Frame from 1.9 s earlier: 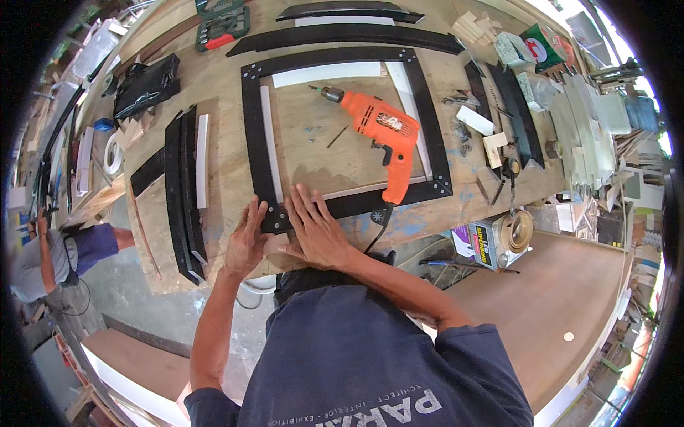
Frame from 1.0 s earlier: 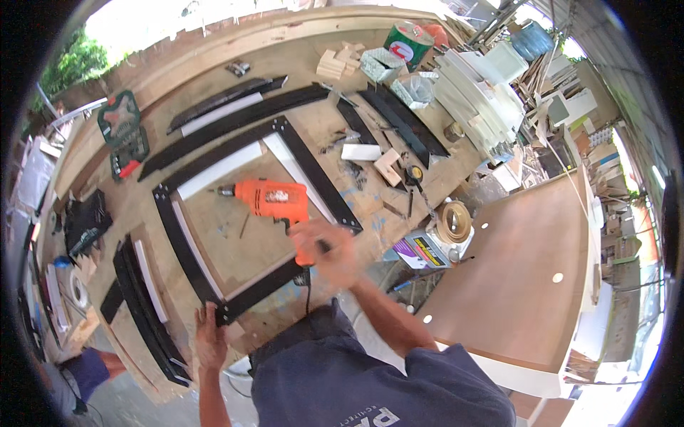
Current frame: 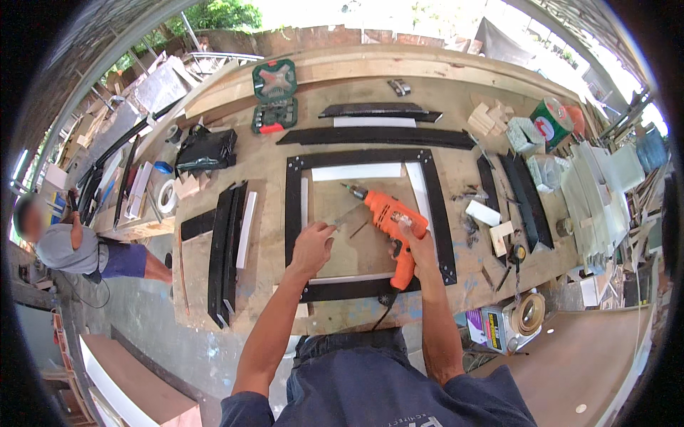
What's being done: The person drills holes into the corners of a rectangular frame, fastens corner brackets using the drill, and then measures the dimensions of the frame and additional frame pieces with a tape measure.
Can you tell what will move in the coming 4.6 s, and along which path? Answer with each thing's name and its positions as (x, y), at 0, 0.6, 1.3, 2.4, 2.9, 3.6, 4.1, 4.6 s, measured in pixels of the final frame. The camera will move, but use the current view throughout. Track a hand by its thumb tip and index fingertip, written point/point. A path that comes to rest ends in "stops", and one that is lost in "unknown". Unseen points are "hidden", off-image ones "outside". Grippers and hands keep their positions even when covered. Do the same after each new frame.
orange electric drill: (395, 218) (452, 247) (382, 351) (334, 319) (328, 315) (302, 305) stops
small silver screw: hidden hidden (322, 331) (332, 311) (332, 311) (305, 288) stops
left hand: (330, 239)/(334, 230) (306, 218)/(308, 212) (296, 321)/(305, 318) (312, 305)/(322, 298) (312, 304)/(323, 298) (309, 312)/(298, 289) (312, 315)/(308, 298) (309, 315)/(308, 298)
right hand: (401, 223)/(403, 224) (489, 283)/(460, 268) (402, 397)/(422, 343) (359, 372)/(365, 316) (356, 368)/(357, 309) (325, 357)/(331, 299) (326, 355)/(333, 295) (328, 354)/(336, 295)

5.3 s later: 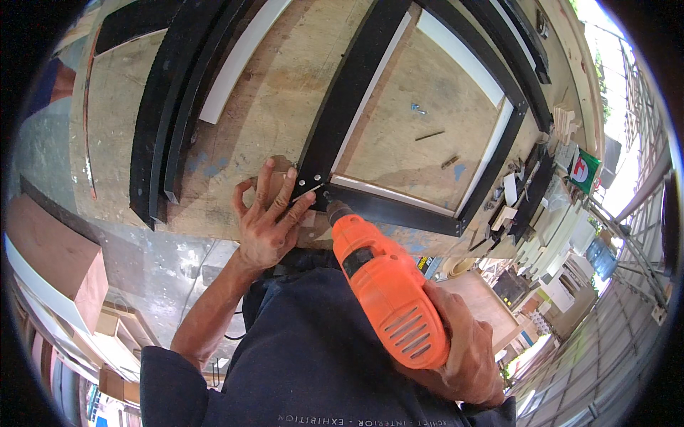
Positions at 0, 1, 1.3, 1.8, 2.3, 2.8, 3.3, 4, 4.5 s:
orange electric drill: (385, 288) (393, 286) (385, 294) (385, 301) (415, 318) (407, 316) (409, 310) (407, 313) (381, 337)
left hand: (301, 214)/(311, 193) (299, 209)/(309, 190) (300, 207)/(310, 189) (300, 201)/(308, 183) (309, 205)/(325, 181) (302, 187)/(310, 178) (395, 86)/(406, 85) (324, 160)/(332, 155) (275, 221)/(291, 228)
right hand: (392, 357)/(429, 283) (394, 346)/(435, 272) (395, 343)/(420, 285) (395, 347)/(422, 295) (403, 355)/(449, 323) (390, 350)/(434, 320) (395, 339)/(436, 309) (393, 344)/(433, 317) (388, 371)/(427, 340)

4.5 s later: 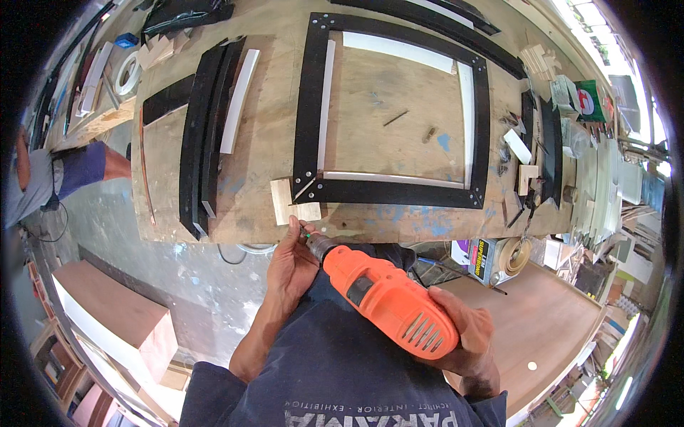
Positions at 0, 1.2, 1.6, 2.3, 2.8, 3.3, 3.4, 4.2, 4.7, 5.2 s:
orange electric drill: (387, 299) (389, 257) (380, 251) (351, 241) (353, 241) (352, 242) (352, 239) (348, 237) (369, 233) (468, 175)
small silver screw: (301, 224) (319, 201) (315, 199) (312, 196) stops
left hand: (286, 219)/(301, 223) (304, 210)/(301, 185) (303, 209)/(302, 189) (305, 213)/(301, 194) (307, 214)/(305, 196) (307, 214)/(304, 195) (308, 212)/(305, 199) (308, 214)/(306, 197) (304, 214)/(304, 197) (304, 210)/(299, 184)
right hand: (413, 349)/(435, 290) (409, 307)/(433, 244) (398, 302)/(422, 232) (380, 298)/(383, 212) (380, 296)/(386, 211) (385, 293)/(378, 209) (385, 289)/(377, 205) (385, 287)/(371, 204) (401, 292)/(406, 204) (489, 201)/(480, 184)

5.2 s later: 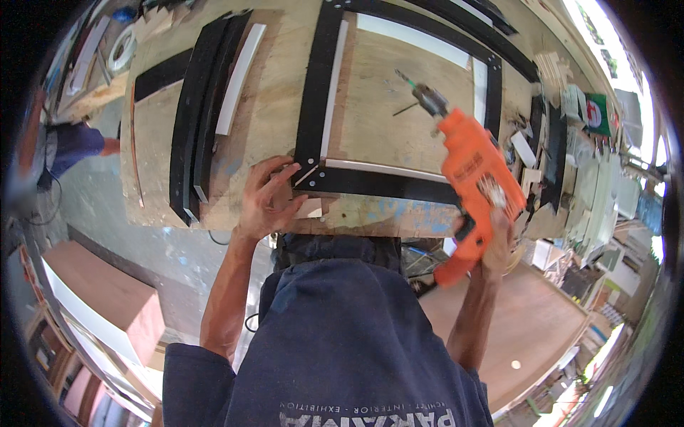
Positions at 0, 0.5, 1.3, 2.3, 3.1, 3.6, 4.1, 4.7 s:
orange electric drill: (478, 176) (423, 103) (437, 114) stops
black rectangular frame: (401, 98) (397, 101) (391, 109) (391, 106) (390, 108) (394, 107) (396, 105) (399, 97)
left hand: (301, 197)/(298, 170) (280, 185)/(292, 145) (277, 168)/(320, 147) (276, 182)/(319, 162) (281, 194)/(321, 155) (283, 192)/(325, 152) (289, 195)/(330, 137) (290, 198)/(329, 136)
right hand: (497, 205)/(488, 186) (449, 116)/(436, 112) (319, 196)/(336, 165) (323, 198)/(338, 165) (324, 195)/(339, 163) (323, 195)/(341, 163) (328, 191)/(346, 161) (383, 92)/(386, 88)

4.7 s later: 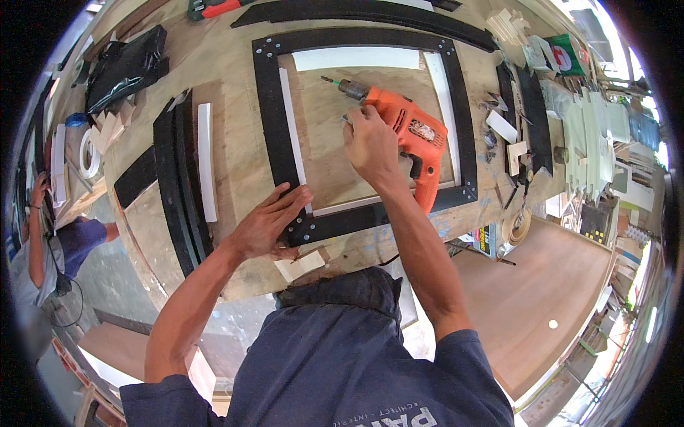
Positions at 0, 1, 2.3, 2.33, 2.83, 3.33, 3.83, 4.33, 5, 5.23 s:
orange electric drill: (414, 127) (414, 127) (414, 127) (412, 120) (409, 122) (477, 216) (403, 274) (373, 282) (371, 271) (366, 273)
small silver screw: (346, 118) hidden (326, 78) (320, 78) (325, 74) (291, 165) (255, 225) (249, 233) hidden hidden
right hand: (346, 126)/(347, 120) (325, 65)/(323, 66) (457, 119)/(460, 130) (453, 119)/(452, 128) (430, 131)/(416, 130) (489, 282)/(512, 229) (413, 328)/(457, 267) (390, 333)/(412, 271) (388, 320)/(410, 259) (387, 319)/(400, 261)

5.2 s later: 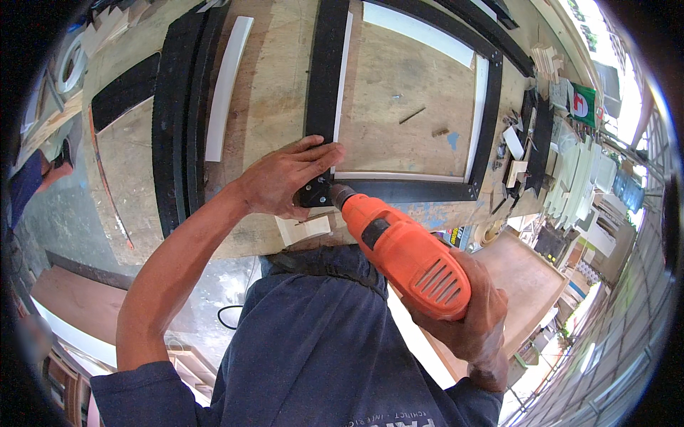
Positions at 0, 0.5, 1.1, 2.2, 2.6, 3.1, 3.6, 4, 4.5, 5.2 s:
orange electric drill: (403, 254) (384, 252) (389, 252) (387, 247) (388, 247) (388, 246) (383, 252) (456, 252) (455, 281) (421, 288)
right hand: (414, 304)/(456, 252) (409, 300)/(431, 240) (411, 305)/(442, 239) (410, 299)/(438, 235) (410, 298)/(438, 232) (409, 298)/(436, 230) (419, 298)/(431, 246) (456, 304)/(512, 253) (444, 324)/(494, 291) (412, 320)/(455, 296)

